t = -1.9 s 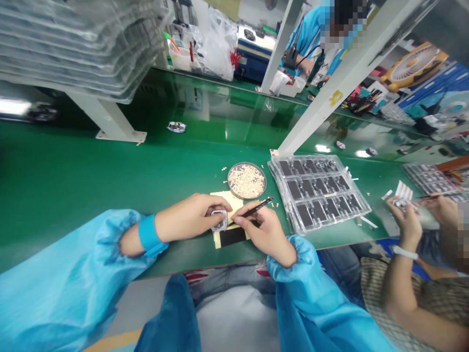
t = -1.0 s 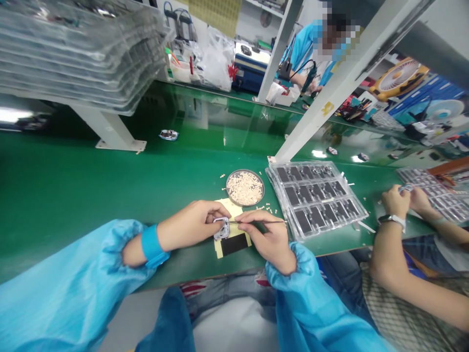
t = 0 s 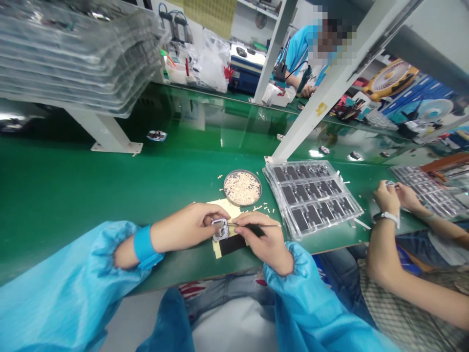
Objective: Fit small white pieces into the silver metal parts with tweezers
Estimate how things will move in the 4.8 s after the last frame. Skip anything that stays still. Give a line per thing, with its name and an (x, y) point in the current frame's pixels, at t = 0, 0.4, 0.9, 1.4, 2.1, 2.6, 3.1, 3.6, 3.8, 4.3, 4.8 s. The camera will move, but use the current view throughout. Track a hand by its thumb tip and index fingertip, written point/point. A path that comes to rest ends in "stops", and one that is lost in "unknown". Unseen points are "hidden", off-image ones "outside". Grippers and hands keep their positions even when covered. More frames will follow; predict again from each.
black tweezers: (255, 225) (321, 187) (321, 161) (309, 189) (259, 210) (260, 209) (259, 209) (256, 207) (255, 208) (259, 205) (252, 211)
silver metal housing: (220, 229) (227, 219) (221, 217) (226, 224) (233, 213) (234, 213) (235, 215) (235, 216) (234, 217) (233, 215) (229, 213)
small dark circuit board: hidden hidden hidden (289, 188) (237, 214) (237, 213) (239, 215) (238, 215) stops
left hand: (221, 227)/(230, 222) (239, 217)/(237, 204) (240, 218)/(233, 210) (245, 219)/(238, 220) (236, 219)/(240, 203) (239, 220)/(241, 203) (242, 220)/(242, 203) (238, 220)/(244, 211) (237, 220)/(242, 211) (240, 218)/(240, 207) (233, 217)/(239, 208)
right hand: (239, 230)/(238, 225) (316, 188)/(302, 196) (313, 170)/(318, 167) (291, 191)/(291, 189) (243, 215)/(245, 225) (244, 213)/(247, 225) (238, 217)/(244, 208) (234, 217)/(243, 218) (234, 217)/(244, 220) (245, 208)/(244, 207) (242, 217)/(239, 213)

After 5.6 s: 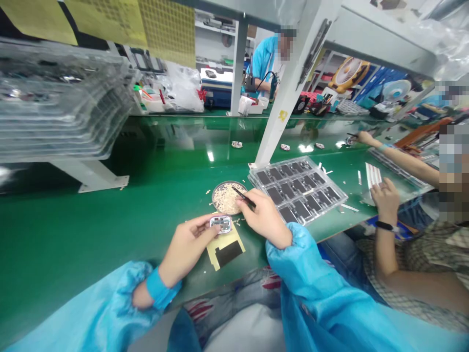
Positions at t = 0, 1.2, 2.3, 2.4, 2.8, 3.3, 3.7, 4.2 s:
black tweezers: (245, 198) (265, 213) (254, 223) (241, 228) (237, 228) (241, 229) stops
silver metal housing: (221, 224) hidden (160, 160) stops
silver metal housing: (237, 144) (237, 144) (215, 203) (207, 222) (208, 233) (214, 237) stops
right hand: (239, 201)/(239, 205) (255, 217)/(251, 219) (241, 232)/(240, 228) (232, 237)/(232, 232) (226, 239)/(227, 236) (232, 235)/(235, 233) (232, 231)/(230, 229) (233, 234)/(231, 228)

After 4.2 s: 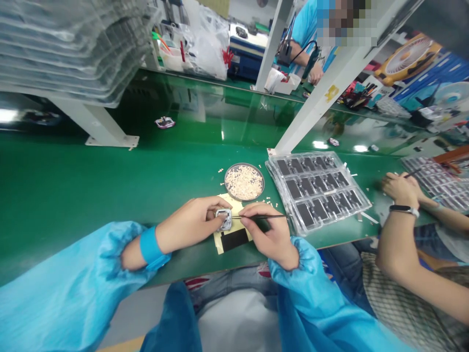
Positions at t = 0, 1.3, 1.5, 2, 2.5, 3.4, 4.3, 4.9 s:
black tweezers: (258, 216) (258, 222) (257, 218) (260, 219) (260, 218) (254, 223) (282, 216) (340, 156)
silver metal housing: (224, 219) (224, 221) (224, 220) (225, 219) (224, 219) (224, 221) (228, 220) (231, 212)
left hand: (225, 218)/(232, 212) (226, 217)/(232, 213) (225, 217)/(232, 213) (220, 222)/(231, 213) (222, 222)/(231, 213) (222, 221)/(234, 214) (228, 219)/(232, 207) (237, 211)/(231, 203)
right hand: (244, 221)/(245, 215) (242, 223)/(240, 221) (245, 223)/(244, 219) (244, 226)/(244, 221) (242, 225)/(242, 220) (236, 223)/(234, 221) (268, 217)/(258, 217) (327, 160)/(334, 163)

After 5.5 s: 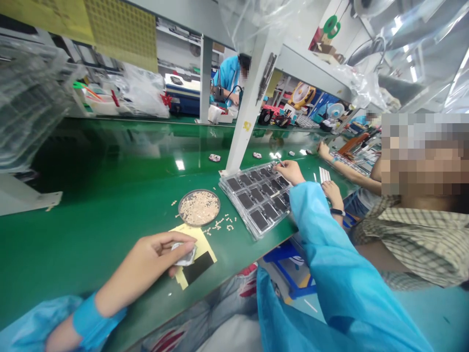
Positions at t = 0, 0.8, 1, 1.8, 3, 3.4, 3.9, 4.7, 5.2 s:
black tweezers: (264, 180) (222, 224) (218, 226) (213, 226) (212, 225) (211, 225) (211, 225) (208, 219) (207, 220)
silver metal housing: (184, 254) (177, 243) (179, 239) (182, 236) (182, 234) (182, 234) (182, 235) (185, 233) (186, 233)
small dark circuit board: (276, 166) (212, 245) (197, 242) (192, 237) stops
left hand: (197, 245)/(196, 246) (183, 225)/(193, 228) (182, 228)/(192, 227) (193, 243)/(193, 224) (193, 242)/(191, 222) (193, 242)/(191, 221) (192, 242)/(191, 222) (197, 241)/(195, 222) (196, 240)/(195, 221)
right hand: (273, 168)/(277, 170) (205, 242)/(215, 236) (201, 243)/(203, 240) (198, 234)/(200, 246) (197, 234)/(199, 239) (197, 234)/(199, 239) (196, 234)/(203, 243) (193, 236)/(199, 225) (193, 235)/(198, 225)

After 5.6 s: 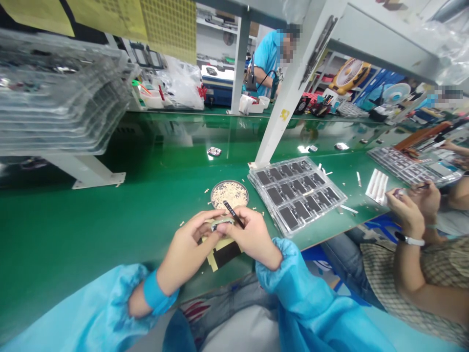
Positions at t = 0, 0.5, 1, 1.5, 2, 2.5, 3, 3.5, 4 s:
black tweezers: (234, 215) (238, 214) (235, 225) (233, 213) (253, 204) (259, 212) (256, 217) (257, 216) (242, 226)
silver metal housing: (221, 224) (219, 227) (218, 228) (218, 215) (192, 188) (165, 160) stops
silver metal housing: (214, 152) (214, 152) (214, 152) (214, 152) (214, 152) (220, 189) (222, 219) (220, 221) (197, 220)
left hand: (223, 228)/(227, 215) (223, 228)/(226, 223) (220, 230)/(221, 230) (212, 215)/(213, 206) (201, 153)/(190, 150) (222, 196)/(218, 180) (220, 230)/(227, 209) (220, 233)/(230, 212) (218, 221)/(213, 212)
right hand: (216, 227)/(225, 225) (224, 219)/(227, 214) (227, 229)/(225, 224) (228, 215)/(226, 213) (245, 203)/(242, 206) (251, 215)/(250, 214) (243, 224)/(243, 219) (244, 223)/(245, 224) (230, 235)/(234, 229)

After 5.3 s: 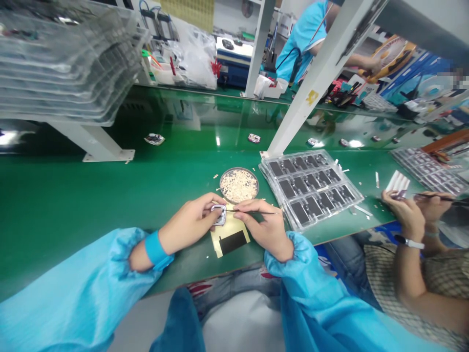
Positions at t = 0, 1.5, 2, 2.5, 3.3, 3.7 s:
black tweezers: (253, 212) (265, 215) (275, 215) (282, 207) (291, 196) (252, 209)
silver metal housing: (218, 215) (229, 221) (234, 224) (224, 210) (228, 217) (232, 210)
small dark circuit board: hidden hidden hidden hidden (272, 198) (230, 214)
left hand: (225, 210)/(227, 206) (235, 221)/(238, 208) (239, 223)/(237, 212) (229, 213)/(224, 198) (233, 203)/(231, 211) (226, 210)/(232, 197)
right hand: (236, 215)/(238, 212) (242, 220)/(245, 217) (265, 219)/(261, 218) (327, 157)/(334, 159) (278, 201)/(277, 197) (236, 217)/(237, 221)

